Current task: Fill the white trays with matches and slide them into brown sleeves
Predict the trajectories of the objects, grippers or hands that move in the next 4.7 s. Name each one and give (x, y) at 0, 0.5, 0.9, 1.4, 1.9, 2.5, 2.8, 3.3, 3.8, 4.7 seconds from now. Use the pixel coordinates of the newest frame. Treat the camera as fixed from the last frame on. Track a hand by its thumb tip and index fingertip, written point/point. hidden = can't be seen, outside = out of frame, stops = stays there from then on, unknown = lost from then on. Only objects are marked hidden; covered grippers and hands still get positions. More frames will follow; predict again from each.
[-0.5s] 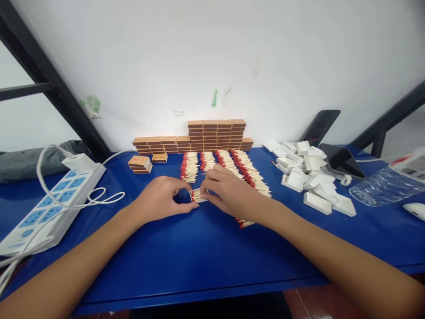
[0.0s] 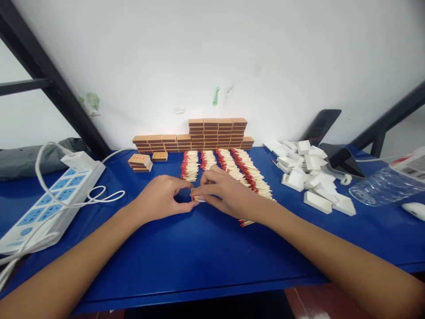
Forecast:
red-tipped match: hidden (208, 171) (207, 175) (205, 182) (201, 190) hidden hidden hidden hidden hidden
red-tipped match: hidden hidden hidden hidden hidden hidden (208, 175) (209, 174) (207, 179) (200, 190)
right hand: (200, 194)/(192, 198) (213, 176)/(207, 177) (212, 173)/(214, 175) (210, 179)/(212, 182) (207, 187)/(208, 190) (214, 172)/(212, 172) (212, 173)/(213, 175) (213, 173)/(213, 172) (211, 175)/(213, 178) (203, 191)/(204, 194)

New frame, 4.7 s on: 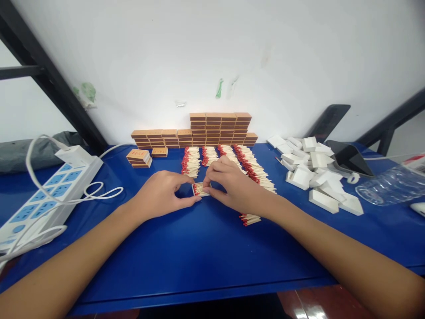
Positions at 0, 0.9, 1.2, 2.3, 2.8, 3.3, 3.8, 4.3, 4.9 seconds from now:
white matchbox tray: (201, 190) (202, 200) (197, 192) (199, 190) stops
left hand: (200, 197)/(195, 186) (199, 209)/(193, 201) (194, 200)/(187, 193) (196, 198)/(191, 188) stops
right hand: (205, 188)/(205, 191) (197, 178)/(198, 181) (204, 177)/(207, 181) (202, 185)/(205, 188) (201, 178)/(204, 181) (201, 177)/(202, 179) (203, 177)/(206, 181) stops

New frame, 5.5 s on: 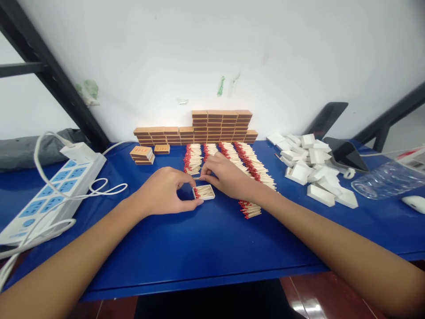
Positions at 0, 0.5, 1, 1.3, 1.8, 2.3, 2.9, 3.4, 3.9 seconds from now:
left hand: (200, 201)/(194, 194) (198, 198)/(192, 191) (199, 190)/(194, 185) (195, 186)/(194, 187) (197, 183)/(193, 187) (198, 185)/(194, 186) (198, 184)/(192, 188) (198, 187)/(190, 190) (202, 199)/(193, 187)
right hand: (201, 175)/(205, 179) (205, 174)/(209, 178) (207, 183)/(209, 186) (208, 182)/(210, 186) (210, 181)/(210, 186) (211, 181)/(209, 185) (210, 182)/(206, 187) (210, 184)/(208, 182) (208, 194)/(204, 185)

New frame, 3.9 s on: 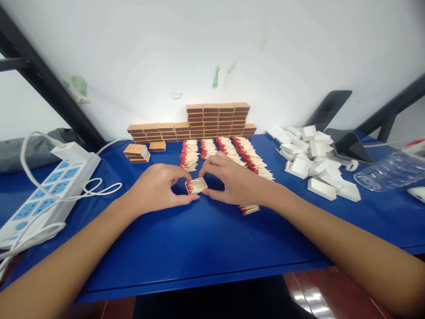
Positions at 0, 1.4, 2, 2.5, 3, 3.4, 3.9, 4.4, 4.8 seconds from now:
white matchbox tray: (197, 185) (199, 185) (201, 186) (200, 185) (198, 187) (199, 186) (200, 184) (204, 174) (205, 163)
brown matchbox sleeve: (135, 150) (135, 150) (135, 150) (135, 150) (135, 150) (135, 150) (137, 150) (133, 148) (181, 167)
left hand: (198, 196)/(190, 184) (198, 192)/(193, 182) (198, 193)/(194, 182) (199, 194)/(191, 185) (198, 195)/(193, 184) (191, 182)/(189, 167) (156, 156)/(151, 137) (145, 157)/(133, 148) (186, 182)/(178, 161)
right hand: (205, 191)/(200, 182) (202, 179)/(203, 182) (204, 178)/(204, 177) (204, 182)/(204, 181) (203, 184)/(202, 188) (200, 194)/(200, 180) (206, 192)/(207, 181) (209, 182)/(214, 174) (207, 172)/(216, 163)

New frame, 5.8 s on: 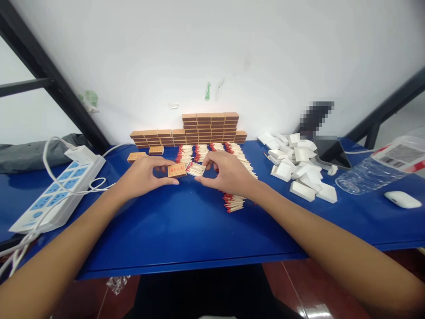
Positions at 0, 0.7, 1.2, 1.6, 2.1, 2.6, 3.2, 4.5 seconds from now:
white matchbox tray: (196, 169) (194, 175) (193, 170) (191, 175) (196, 173) (198, 176) (198, 179) (195, 181)
brown matchbox sleeve: (177, 170) (177, 173) (176, 169) (175, 171) (175, 173) (170, 175) stops
left hand: (181, 184)/(176, 166) (181, 185)/(178, 167) (178, 181)/(176, 164) (177, 180)/(176, 164) (176, 184)/(174, 168) (172, 185)/(169, 173) (180, 176)/(177, 170) (193, 188)/(191, 179)
right hand: (198, 180)/(206, 171) (199, 184)/(202, 175) (197, 180)/(199, 168) (196, 181)/(197, 171) (200, 180)/(202, 172) (202, 184)/(199, 175) (202, 178)/(201, 180) (199, 178)/(201, 179)

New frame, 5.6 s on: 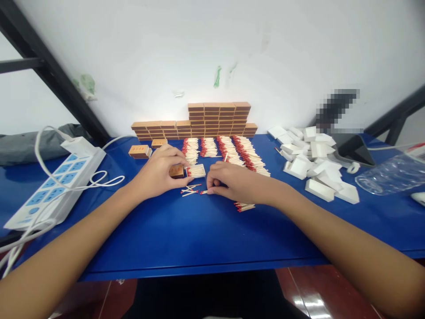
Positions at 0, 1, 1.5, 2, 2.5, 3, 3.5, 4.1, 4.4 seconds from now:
red-tipped match: (205, 192) (200, 176) hidden hidden hidden hidden hidden hidden hidden
red-tipped match: (189, 193) (189, 193) (189, 193) (191, 193) (202, 191) stops
red-tipped match: (189, 191) (189, 191) (189, 191) (189, 191) (199, 186) (200, 190) stops
left hand: (194, 178)/(190, 169) (196, 183)/(197, 171) (193, 177)/(192, 162) (190, 175)/(189, 161) (192, 179)/(193, 164) (191, 177)/(191, 163) stops
right hand: (209, 189)/(213, 194) (203, 174)/(204, 178) (200, 182)/(201, 185) (196, 192)/(199, 194) (207, 183)/(208, 186) (214, 179)/(216, 181) (212, 179)/(209, 183) (215, 180)/(211, 185) (210, 183)/(208, 186)

